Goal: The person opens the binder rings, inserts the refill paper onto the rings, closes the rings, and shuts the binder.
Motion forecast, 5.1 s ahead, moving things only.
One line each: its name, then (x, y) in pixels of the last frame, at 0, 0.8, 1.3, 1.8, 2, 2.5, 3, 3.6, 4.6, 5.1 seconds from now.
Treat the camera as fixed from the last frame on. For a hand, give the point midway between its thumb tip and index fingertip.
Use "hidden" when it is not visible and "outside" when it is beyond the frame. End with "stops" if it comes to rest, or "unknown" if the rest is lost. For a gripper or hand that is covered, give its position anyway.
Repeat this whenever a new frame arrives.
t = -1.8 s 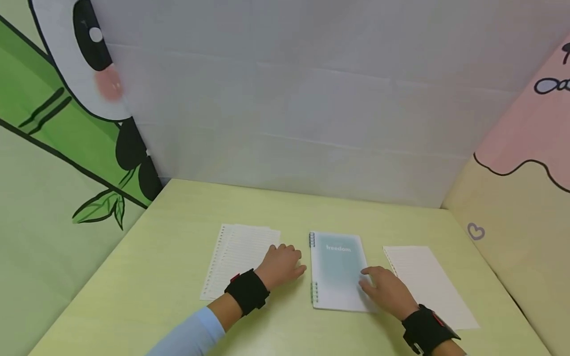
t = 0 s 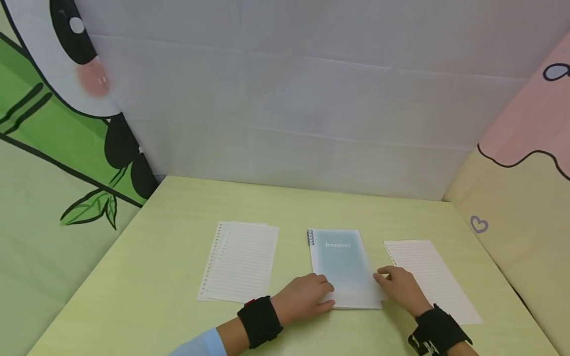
ring binder notebook with light blue cover: (342, 268) (342, 268) (341, 268) (342, 267) (339, 267) (329, 269) (320, 269) (323, 272) (339, 280) (339, 278)
left hand: (323, 298) (315, 302) (323, 299) (319, 293) (319, 274) (302, 244) (281, 242) (270, 256) (269, 287) (299, 252)
right hand: (367, 274) (368, 279) (363, 280) (355, 268) (347, 261) (308, 258) (315, 274) (339, 290) (358, 289) (347, 254)

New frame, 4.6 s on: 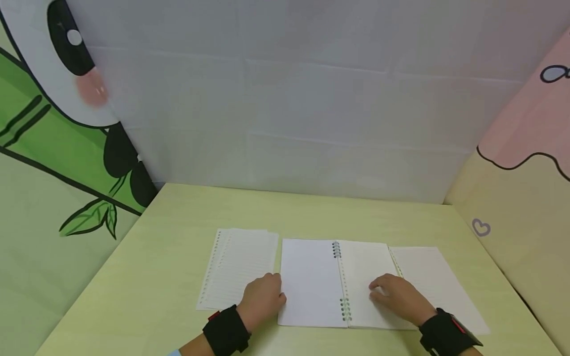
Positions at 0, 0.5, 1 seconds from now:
left hand: (271, 292) (300, 256) unknown
right hand: (361, 292) (349, 257) unknown

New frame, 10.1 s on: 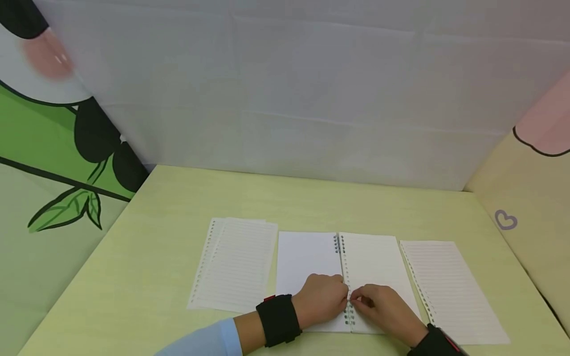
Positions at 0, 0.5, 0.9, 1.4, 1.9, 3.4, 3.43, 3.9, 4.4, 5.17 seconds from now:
left hand: (333, 299) (337, 305) (335, 303) (335, 304) (338, 307) (334, 313) (334, 313) (337, 318) (336, 318) (330, 318)
right hand: (343, 301) (345, 304) (344, 305) (343, 305) (343, 309) (345, 315) stops

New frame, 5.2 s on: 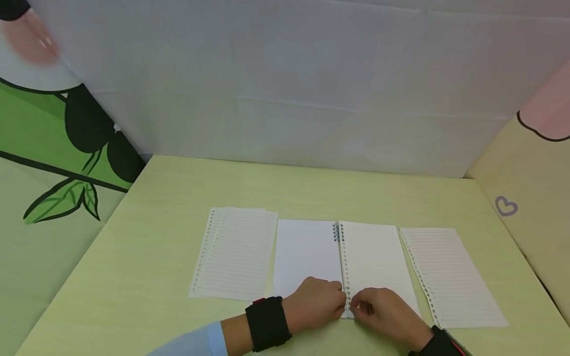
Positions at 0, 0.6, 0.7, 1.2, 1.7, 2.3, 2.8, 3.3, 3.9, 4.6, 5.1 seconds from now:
left hand: (330, 306) (333, 285) (333, 285) (330, 286) (327, 285) (327, 286) (353, 285) (365, 285) (384, 279) (406, 280) (410, 286)

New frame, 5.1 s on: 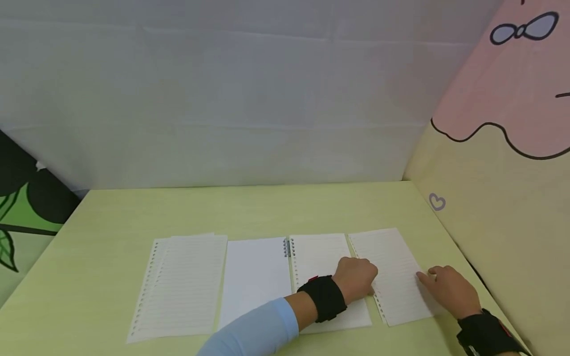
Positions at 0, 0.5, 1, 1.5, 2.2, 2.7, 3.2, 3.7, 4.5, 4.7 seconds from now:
lined refill paper sheet: (393, 274) (393, 274) (392, 274) (394, 272) (399, 269) (398, 265) (390, 270) (386, 270) (377, 271) (376, 272)
left hand: (360, 288) (359, 289) (361, 288) (365, 284) (351, 281) (352, 271) (348, 273) (343, 274) (335, 277) (333, 278)
right hand: (414, 275) (410, 276) (411, 274) (410, 270) (416, 273) (411, 273) (409, 275) (404, 275) (396, 275) (394, 276)

